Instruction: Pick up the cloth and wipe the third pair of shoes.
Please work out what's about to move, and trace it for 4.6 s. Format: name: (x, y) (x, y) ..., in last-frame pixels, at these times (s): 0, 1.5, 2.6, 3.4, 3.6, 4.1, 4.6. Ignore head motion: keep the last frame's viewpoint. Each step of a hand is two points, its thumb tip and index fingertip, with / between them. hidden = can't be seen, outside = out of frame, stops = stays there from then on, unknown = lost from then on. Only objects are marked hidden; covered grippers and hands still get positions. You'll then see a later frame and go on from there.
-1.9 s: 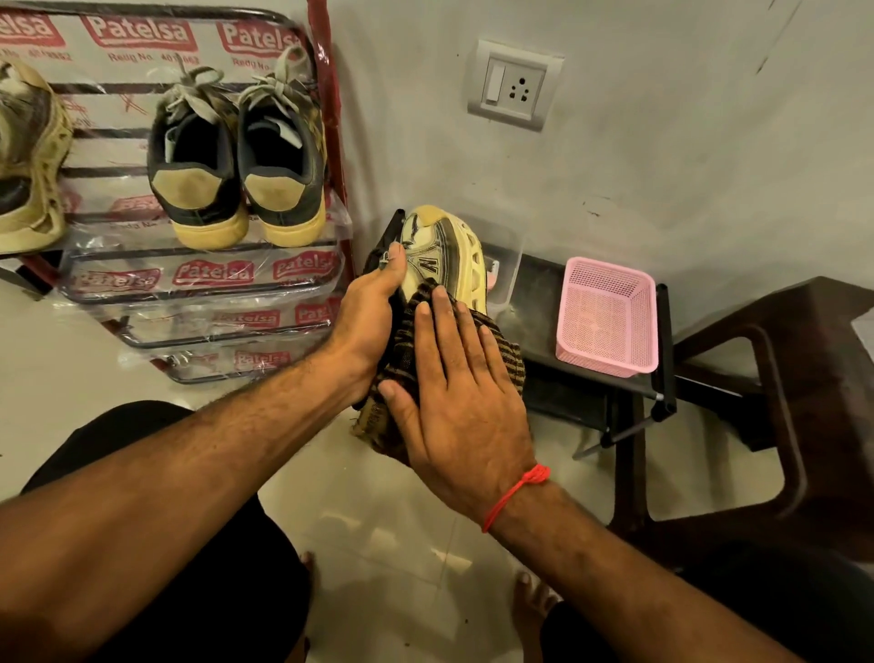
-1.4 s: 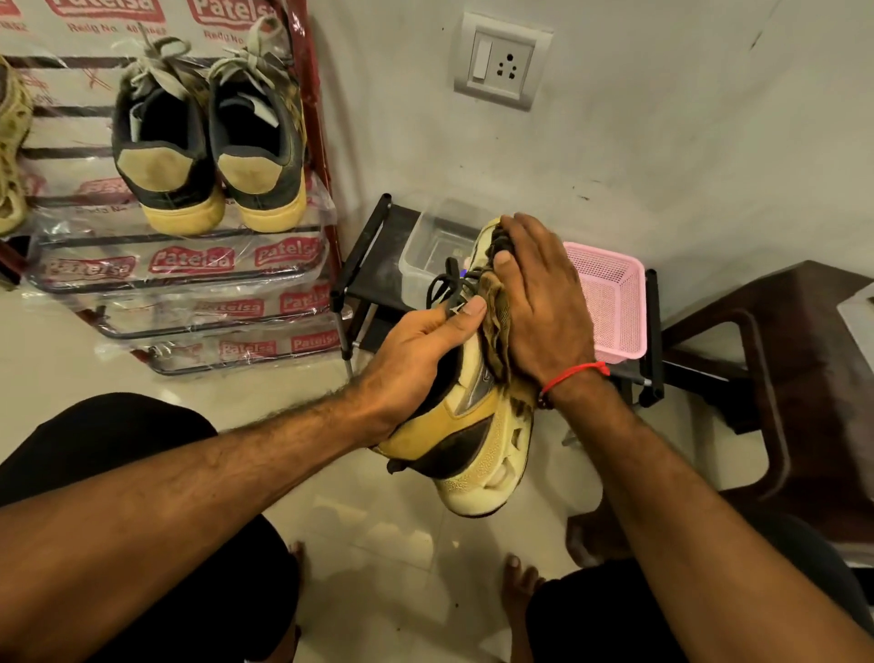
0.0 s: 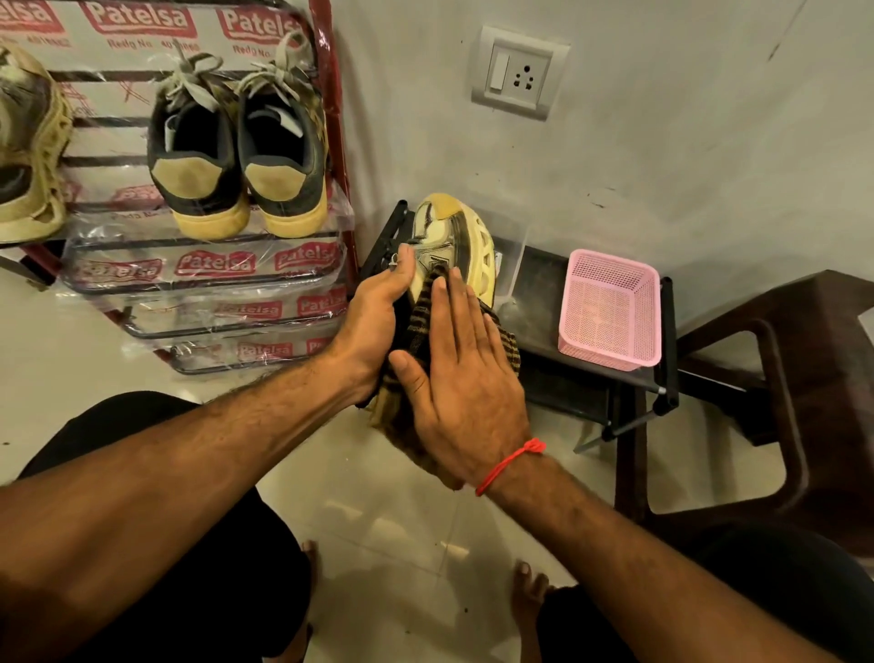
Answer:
yellow and black sneaker with N logo: (434, 294) (461, 399) (443, 333) (479, 404) (467, 403) (465, 394) (433, 298)
brown and black striped cloth: (437, 362) (500, 344) (463, 339) (540, 302) (524, 300) (517, 296) (446, 310)
left hand: (413, 251)/(451, 266) (461, 297)/(487, 330) (448, 262)/(473, 291) (496, 331)/(508, 374) (488, 335)/(506, 364) (481, 310)/(486, 352) (415, 233)/(446, 259)
right hand: (406, 345)/(447, 279) (487, 305)/(478, 291) (459, 304)/(473, 253) (536, 274)/(540, 270) (519, 285)/(518, 266) (524, 275)/(509, 284) (406, 341)/(435, 283)

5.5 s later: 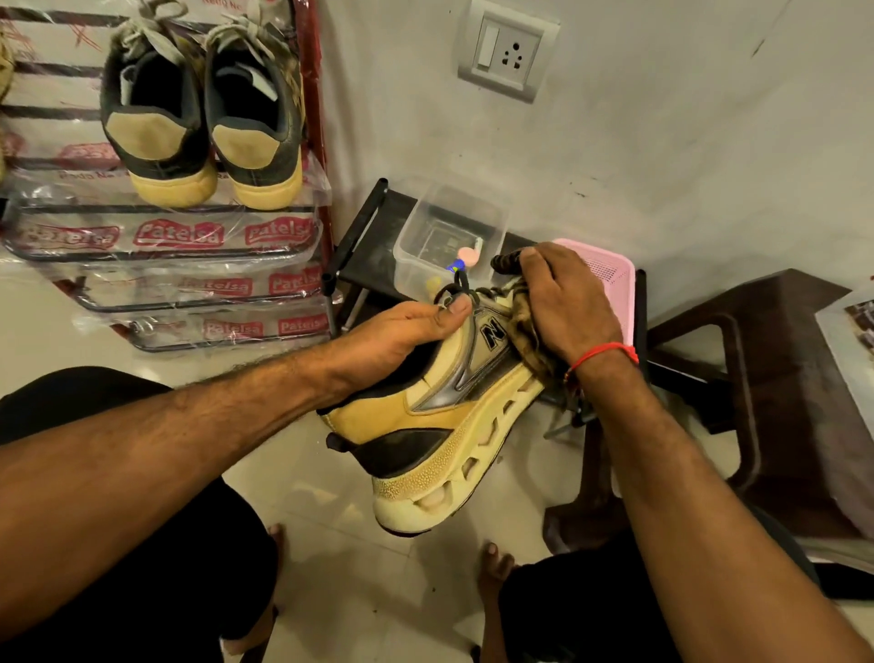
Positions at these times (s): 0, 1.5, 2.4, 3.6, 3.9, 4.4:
yellow and black sneaker with N logo: (455, 387) (396, 268) (431, 359) (439, 379) stops
brown and black striped cloth: (533, 321) (407, 329) (492, 330) (507, 334) (496, 332) (512, 327)
left hand: (463, 306)/(475, 362) (347, 196)/(396, 237) (441, 248)/(471, 285) (456, 275)/(481, 323) (439, 265)/(471, 302) (456, 278)/(459, 343)
right hand: (531, 247)/(513, 258) (341, 392)/(368, 311) (491, 262)/(511, 223) (506, 251)/(498, 243) (460, 283)/(452, 260) (509, 259)/(485, 254)

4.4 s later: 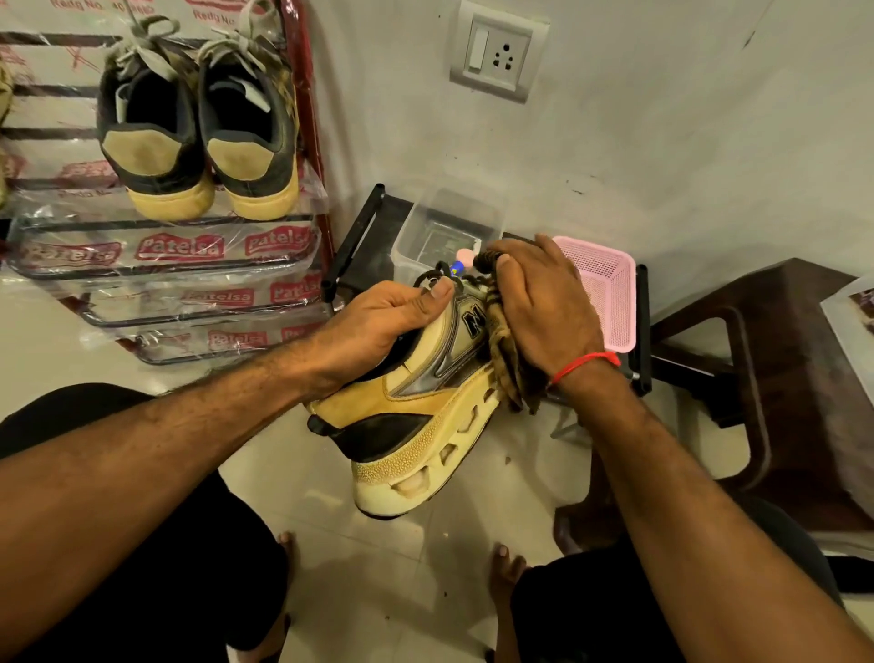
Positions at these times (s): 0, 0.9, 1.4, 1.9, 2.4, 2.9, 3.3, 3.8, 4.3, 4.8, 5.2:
yellow and black sneaker with N logo: (434, 380) (386, 320) (408, 351) (390, 303) (383, 294) (381, 328) (410, 300) (381, 324) (343, 337) (325, 346) (337, 346)
brown and black striped cloth: (512, 328) (421, 285) (518, 295) (390, 359) (392, 335) (499, 303) (502, 327) (486, 364) (373, 366) (342, 380) (351, 376)
left hand: (452, 281)/(458, 346) (362, 194)/(398, 248) (411, 234)/(442, 289) (366, 198)/(396, 246) (362, 196)/(394, 240) (406, 306)/(401, 299) (369, 250)/(373, 240) (369, 221)/(365, 242) (355, 219)/(345, 258) (344, 217)/(335, 259) (364, 235)/(350, 267)
right hand: (505, 260)/(482, 255) (408, 343)/(376, 284) (527, 269)/(497, 234) (415, 345)/(378, 315) (416, 341)/(381, 307) (529, 259)/(494, 227) (529, 262)/(492, 240) (474, 285)/(423, 283) (372, 379)/(326, 334) (348, 421)/(301, 408) (334, 459)/(289, 437)

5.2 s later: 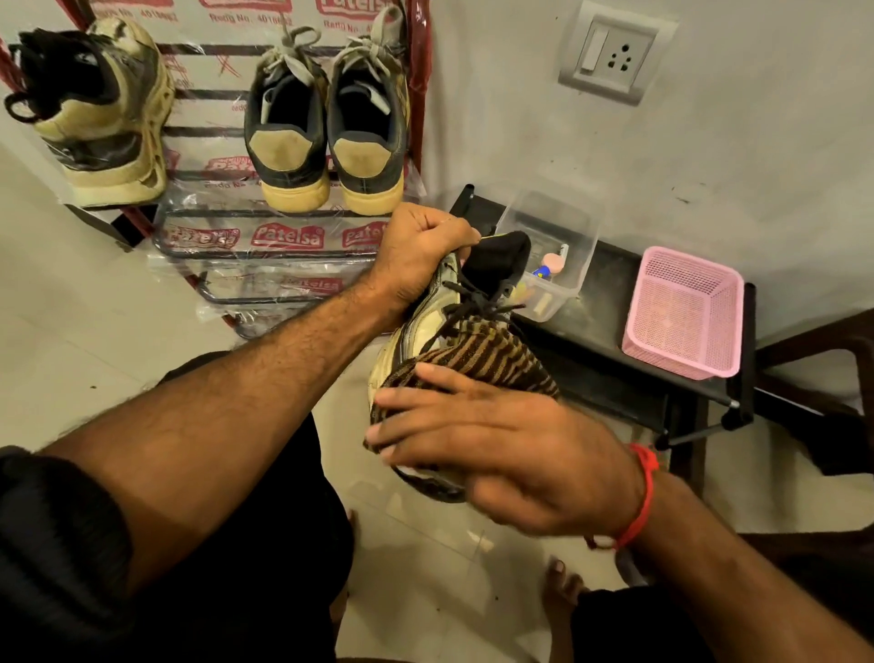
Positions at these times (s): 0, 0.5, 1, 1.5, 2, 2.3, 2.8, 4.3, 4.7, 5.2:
yellow and black sneaker with N logo: (437, 339) (454, 380) (455, 356) (453, 378) (447, 407) (446, 400) (453, 395) (427, 313) (439, 307) (429, 296)
brown and black striped cloth: (471, 369) (478, 360) (609, 284) (482, 370) (488, 397) (469, 409) (475, 396) (466, 372) (534, 348) (569, 386)
left hand: (473, 234)/(459, 265) (489, 251)/(469, 285) (472, 241)/(464, 267) (482, 256)/(464, 282) (497, 295)/(472, 315) (500, 296)/(477, 320) (495, 286)/(472, 310) (448, 247)/(439, 246) (450, 251)/(449, 259) (453, 228)/(447, 240)
right hand: (456, 446)/(406, 420) (499, 366)/(454, 341) (667, 266)/(629, 224) (493, 363)/(460, 337) (475, 371)/(459, 352) (469, 390)/(452, 376) (476, 386)/(458, 381) (518, 358)/(470, 368) (594, 340)/(551, 354) (589, 348)/(577, 374)

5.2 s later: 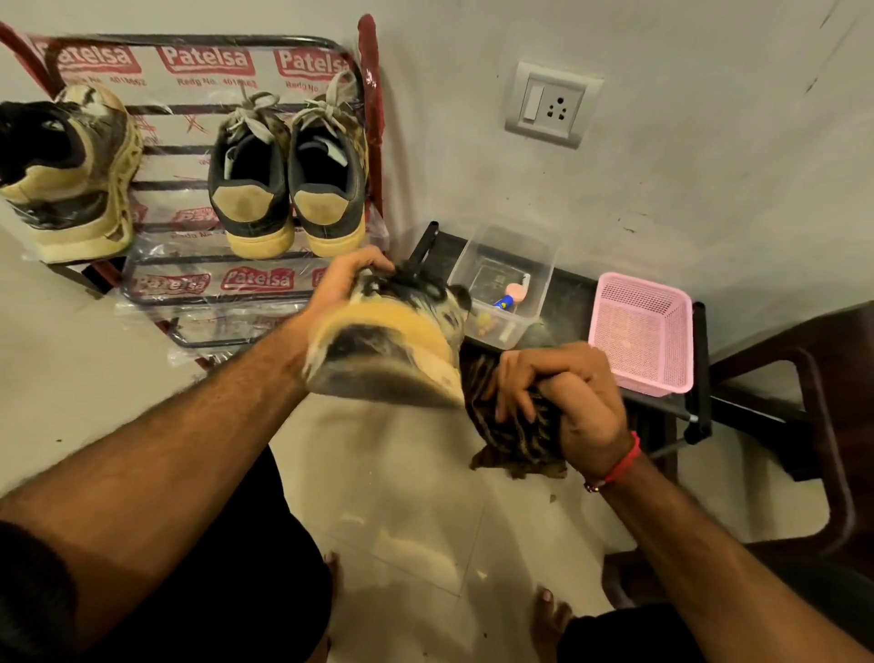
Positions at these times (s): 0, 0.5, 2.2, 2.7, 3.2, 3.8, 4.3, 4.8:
yellow and black sneaker with N logo: (389, 335) (412, 370) hidden hidden (377, 394) (400, 395) (377, 377) (380, 387)
brown and black striped cloth: (512, 417) (445, 389) (457, 326) (458, 342) (459, 358) (521, 364) (477, 364) (468, 352)
left hand: (408, 270)/(403, 282) (418, 246)/(408, 277) unknown
right hand: (530, 380)/(518, 405) (444, 393)/(413, 384) (462, 365)/(445, 337) unknown

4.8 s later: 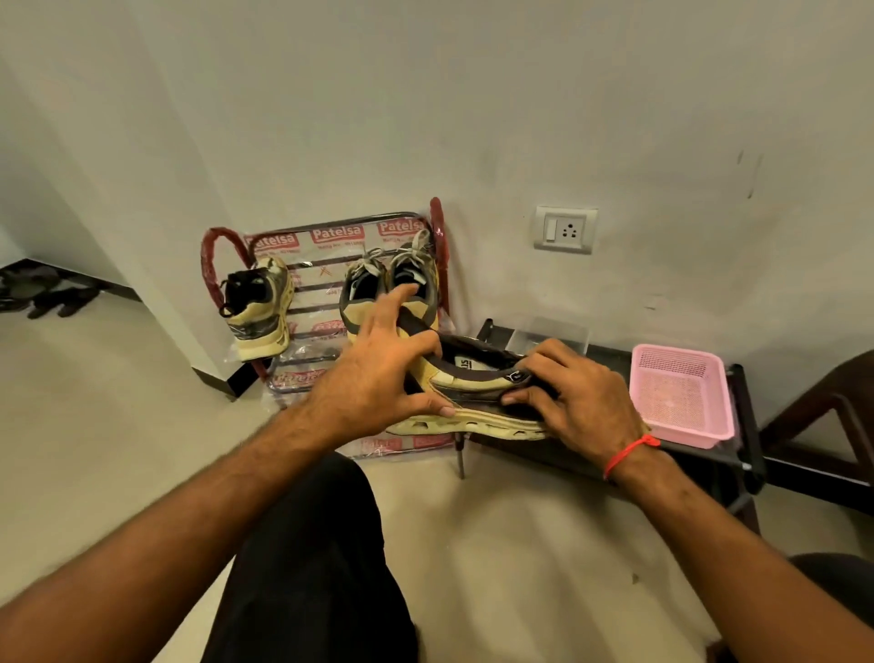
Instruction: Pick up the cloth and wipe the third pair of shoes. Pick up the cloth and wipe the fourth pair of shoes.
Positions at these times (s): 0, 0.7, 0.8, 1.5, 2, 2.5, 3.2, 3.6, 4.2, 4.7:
yellow and black sneaker with N logo: (457, 390) (386, 363) (332, 335) (266, 247) (295, 277) (318, 310) stops
brown and black striped cloth: (510, 378) (503, 373) (479, 358) (405, 320) (396, 318) (374, 320) (390, 332) (502, 343) (599, 376) (540, 403)
cream and grey sneaker: (257, 309) (257, 309) (257, 309) (257, 309) (257, 309) (261, 311) (220, 284) (362, 305) (523, 422) (514, 442)
left hand: (451, 409)/(435, 365) (382, 364)/(353, 343) (348, 347)/(319, 330) (299, 277)/(289, 262) (338, 313)/(332, 284) (272, 289)/(254, 305) (201, 209)/(206, 243) (326, 210)/(348, 247) (519, 376)/(524, 394) (508, 362)/(509, 372)
right hand: (505, 392)/(513, 372) (505, 323)/(508, 318) (481, 322)/(481, 314) (420, 286)/(421, 268) (398, 292)/(414, 283) (367, 288)/(377, 293) (411, 290)/(400, 287) (526, 304)/(515, 300) (602, 372)/(599, 346) (557, 432)/(535, 388)

